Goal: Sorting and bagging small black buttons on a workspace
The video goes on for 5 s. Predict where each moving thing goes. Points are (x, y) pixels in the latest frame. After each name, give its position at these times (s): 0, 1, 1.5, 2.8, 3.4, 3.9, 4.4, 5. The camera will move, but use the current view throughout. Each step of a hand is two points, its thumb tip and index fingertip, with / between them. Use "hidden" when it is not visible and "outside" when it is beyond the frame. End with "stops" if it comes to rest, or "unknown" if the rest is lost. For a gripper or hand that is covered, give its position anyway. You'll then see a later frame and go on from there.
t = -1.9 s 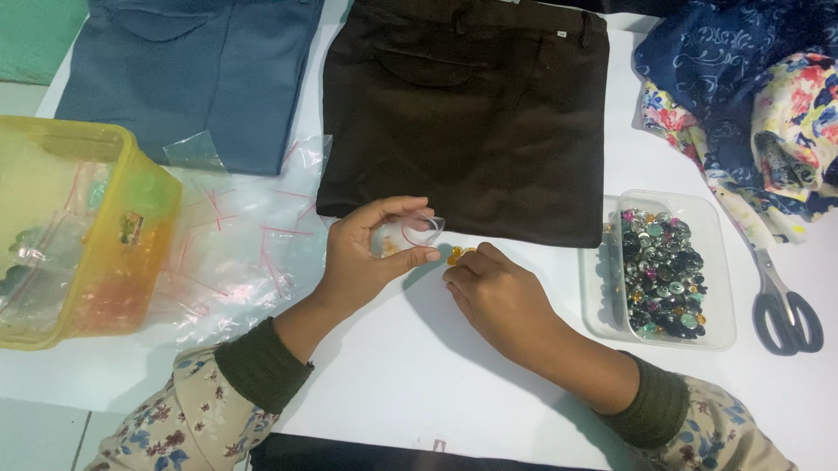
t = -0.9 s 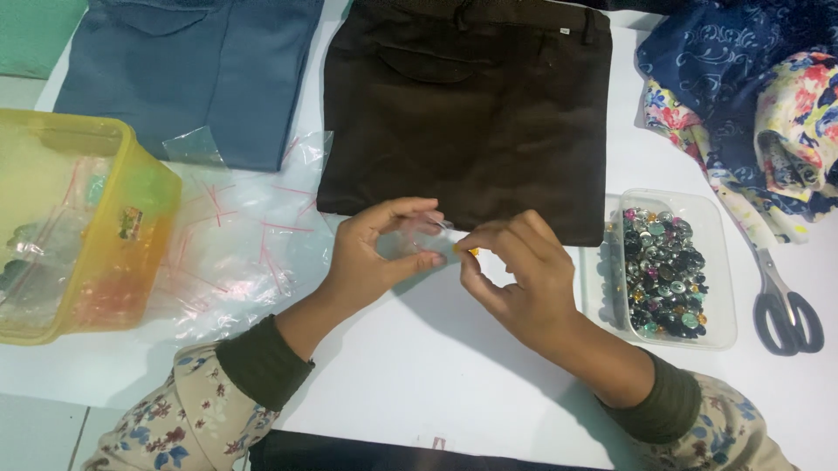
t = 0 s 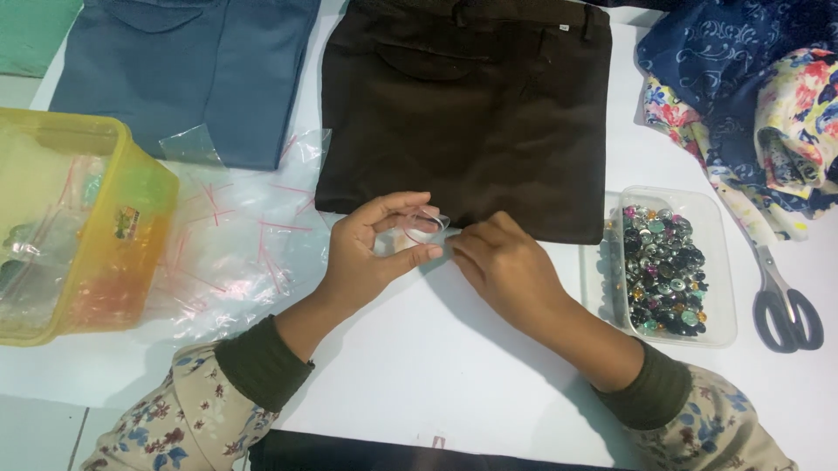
small zip bag with amber buttons: (416, 230) (432, 250) (420, 232) (441, 248) (422, 246) (442, 262) (438, 262) (451, 253)
left hand: (446, 256)/(430, 200) (460, 281)/(451, 210) (445, 259)/(430, 195) (456, 273)/(443, 199) (441, 249)/(430, 192) (461, 287)/(457, 211) (447, 269)/(450, 207) (457, 263)/(463, 256)
right hand: (458, 254)/(455, 246) (454, 249)/(445, 243) (473, 249)/(476, 242) (476, 229)/(469, 222) (495, 265)/(490, 257) (462, 256)/(457, 248) (458, 255)/(447, 250) (465, 241)/(472, 232)

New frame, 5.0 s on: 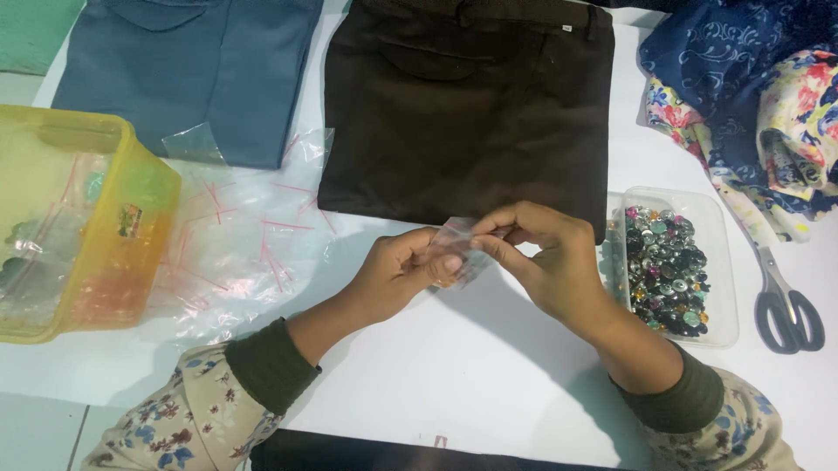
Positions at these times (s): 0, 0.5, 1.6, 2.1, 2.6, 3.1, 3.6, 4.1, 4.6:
small zip bag with amber buttons: (454, 253) (442, 284) outside (48, 256) (25, 253) (31, 278) hidden hidden hidden
left hand: (460, 263)/(466, 256) (447, 251)/(443, 273) outside (60, 281)/(43, 252) outside (334, 248)/(333, 234) (624, 276)/(631, 282) (635, 280)/(641, 266) (645, 263)/(653, 249)
right hand: (468, 241)/(475, 232) (453, 255)/(448, 243) (21, 206)/outside (91, 244)/(86, 234) (48, 226)/(54, 219) (360, 256)/(354, 236) (718, 261)/(712, 248) (679, 296)/(681, 264) (679, 262)/(678, 244)

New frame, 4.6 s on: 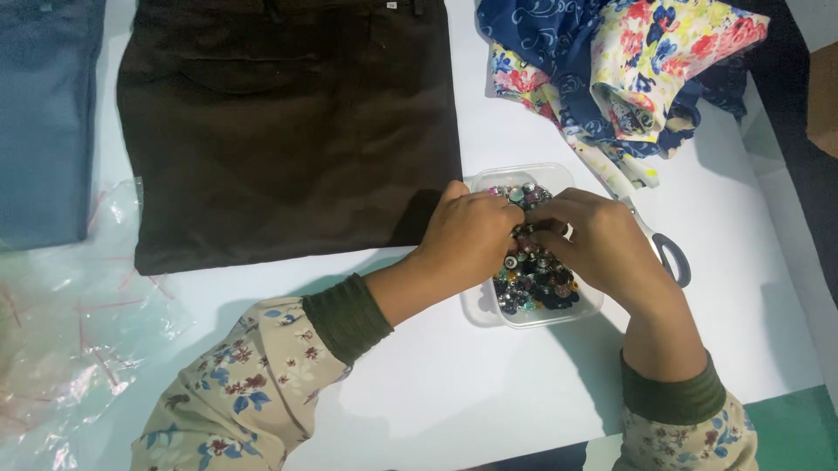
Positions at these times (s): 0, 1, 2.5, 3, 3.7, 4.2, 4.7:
small black button: hidden (539, 218) (369, 274) (360, 272) stops
left hand: (509, 241)/(513, 227) (512, 234)/(524, 225) (337, 284)/(337, 283) (337, 286)/(333, 275) (501, 229)/(504, 231) (502, 228)/(503, 229) (506, 223)/(509, 221)
right hand: (533, 238)/(528, 219) (549, 229)/(544, 208) (366, 285)/(351, 282) (358, 282)/(346, 277) (524, 235)/(526, 222) (536, 232)/(528, 221) (527, 222)/(530, 208)

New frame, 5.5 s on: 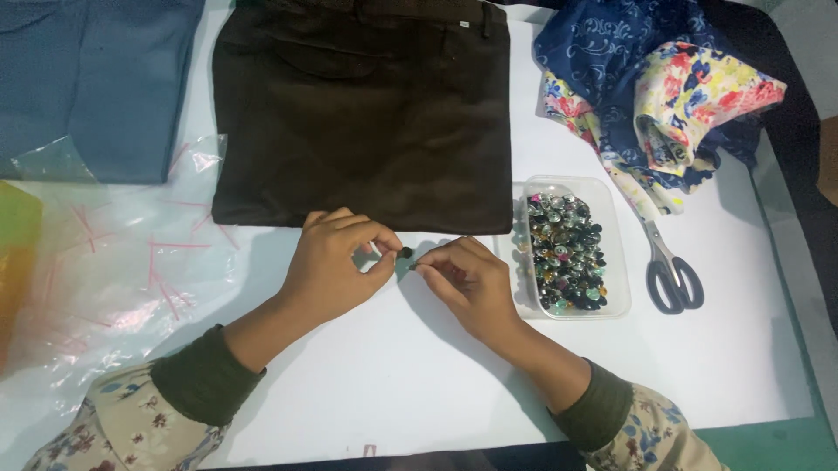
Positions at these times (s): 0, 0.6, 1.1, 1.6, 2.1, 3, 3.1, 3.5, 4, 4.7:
small black button: hidden hidden hidden hidden hidden (516, 222) (477, 236) (394, 287) (393, 277) (404, 282)
small black button: hidden hidden hidden hidden hidden (543, 213) (514, 230) (416, 269) (410, 271) (421, 271)
left hand: (390, 255)/(393, 254) (398, 260)/(393, 246) (525, 254)/(530, 245) (563, 217)/(556, 224) (564, 215)/(555, 227) (508, 219)/(504, 234) (470, 233)/(465, 248) (390, 285)/(389, 290) (387, 276)/(389, 278) (526, 272)/(534, 275)
right hand: (421, 266)/(421, 266) (416, 266)/(416, 257) (574, 211)/(577, 206) (596, 235)/(586, 220) (589, 231)/(586, 224) (544, 212)/(546, 214) (511, 237)/(517, 231) (426, 271)/(426, 269) (417, 275)/(418, 273) (587, 208)/(590, 202)

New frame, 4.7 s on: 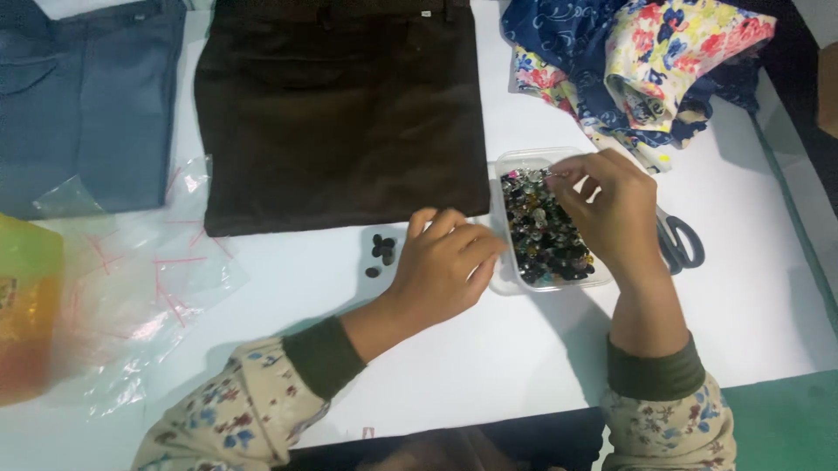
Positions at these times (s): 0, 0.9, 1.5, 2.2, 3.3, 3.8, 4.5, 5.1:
small clear zip bag: hidden hidden hidden hidden (123, 336) (123, 336) (112, 335) (138, 289)
small black button: hidden hidden (538, 191) (378, 260) (379, 271) stops
small black button: hidden hidden (564, 181) (400, 270) stops
left hand: (491, 249)/(497, 251) (514, 203)/(513, 207) (534, 184)/(532, 192) (367, 267)/(371, 251) (345, 259)/(334, 243) (118, 336)/(100, 323) (102, 328)/(101, 329) (135, 294)/(95, 269)
right hand: (553, 179)/(554, 172) (560, 226)/(556, 217) (566, 184)/(570, 181) (406, 269)/(406, 269) (402, 253)/(405, 251) (253, 344)/(246, 346) (150, 313)/(135, 299) (175, 274)/(174, 269)

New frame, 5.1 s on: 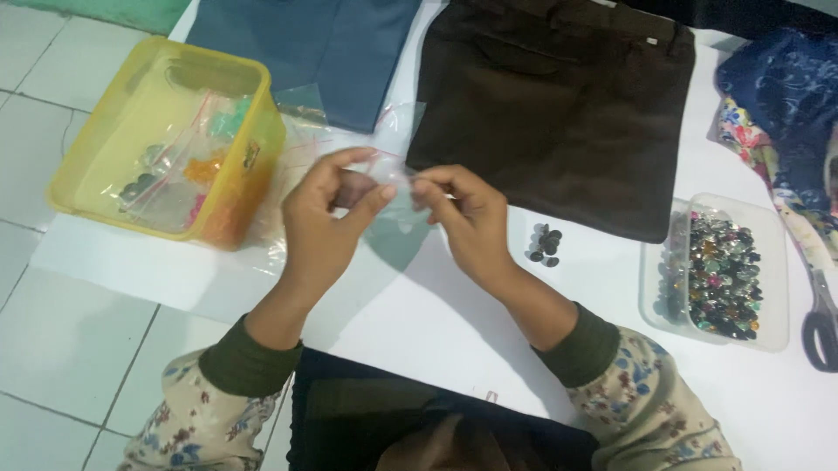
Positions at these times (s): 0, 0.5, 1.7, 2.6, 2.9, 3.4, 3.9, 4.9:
small clear zip bag: (392, 187) (511, 170) (507, 223) (508, 220) (502, 185) (506, 194) (515, 207) (513, 203)
left hand: (391, 190)/(371, 158) (518, 154)/(525, 157) (521, 223)/(535, 173) (515, 244)/(532, 200) (506, 210)/(515, 163) (515, 225)/(521, 173) (524, 235)/(529, 184) (523, 232)/(528, 182)
right hand: (418, 186)/(414, 182) (522, 194)/(529, 179) (527, 220)/(526, 221) (530, 221)/(523, 219) (561, 208)/(561, 204) (540, 249)/(541, 241) (556, 206)/(563, 190) (559, 265)/(554, 255)

